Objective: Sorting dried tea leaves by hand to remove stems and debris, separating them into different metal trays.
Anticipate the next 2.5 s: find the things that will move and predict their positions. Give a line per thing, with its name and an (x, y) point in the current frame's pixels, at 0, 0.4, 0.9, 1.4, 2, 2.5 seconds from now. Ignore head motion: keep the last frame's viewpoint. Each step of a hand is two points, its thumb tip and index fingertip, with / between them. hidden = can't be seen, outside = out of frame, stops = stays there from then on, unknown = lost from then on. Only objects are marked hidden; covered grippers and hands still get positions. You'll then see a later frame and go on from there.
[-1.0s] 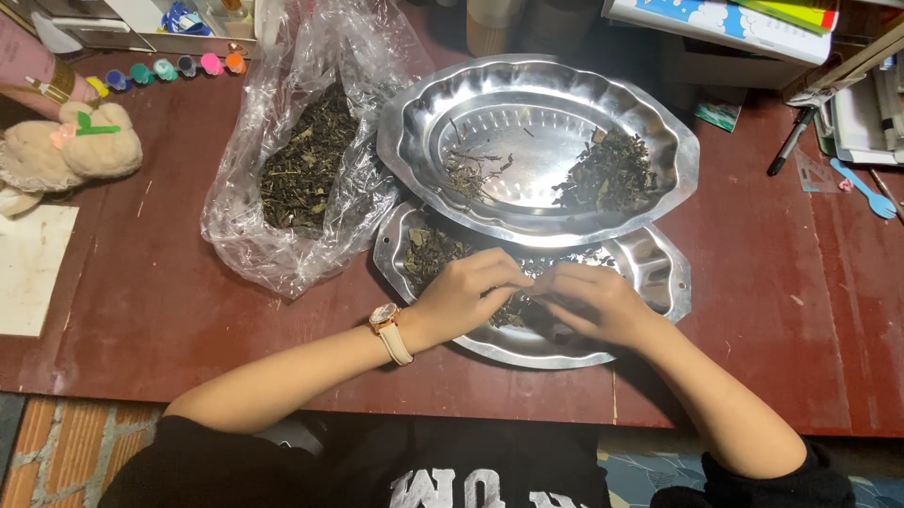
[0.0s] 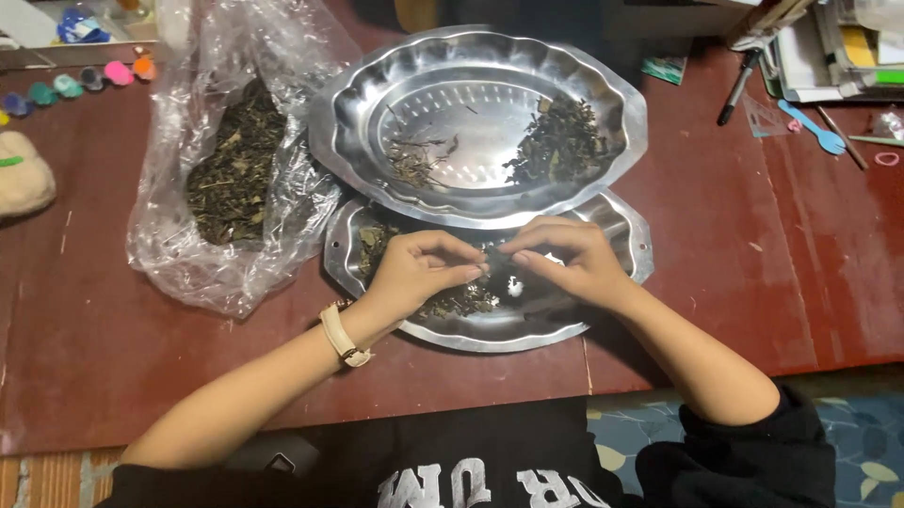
small dried tea leaf piece: (490, 257) (491, 266) (486, 277) (487, 284) (577, 173) (574, 164)
left hand: (479, 275)/(480, 254) (479, 279)/(477, 251) (486, 286)/(483, 258) (492, 297)/(490, 266) (492, 283)/(493, 280) (488, 293)/(491, 292)
right hand: (512, 255)/(502, 252) (502, 274)/(496, 262) (494, 290)/(484, 277) (495, 297)/(486, 287) (578, 182)/(579, 176) (581, 173)/(576, 166)

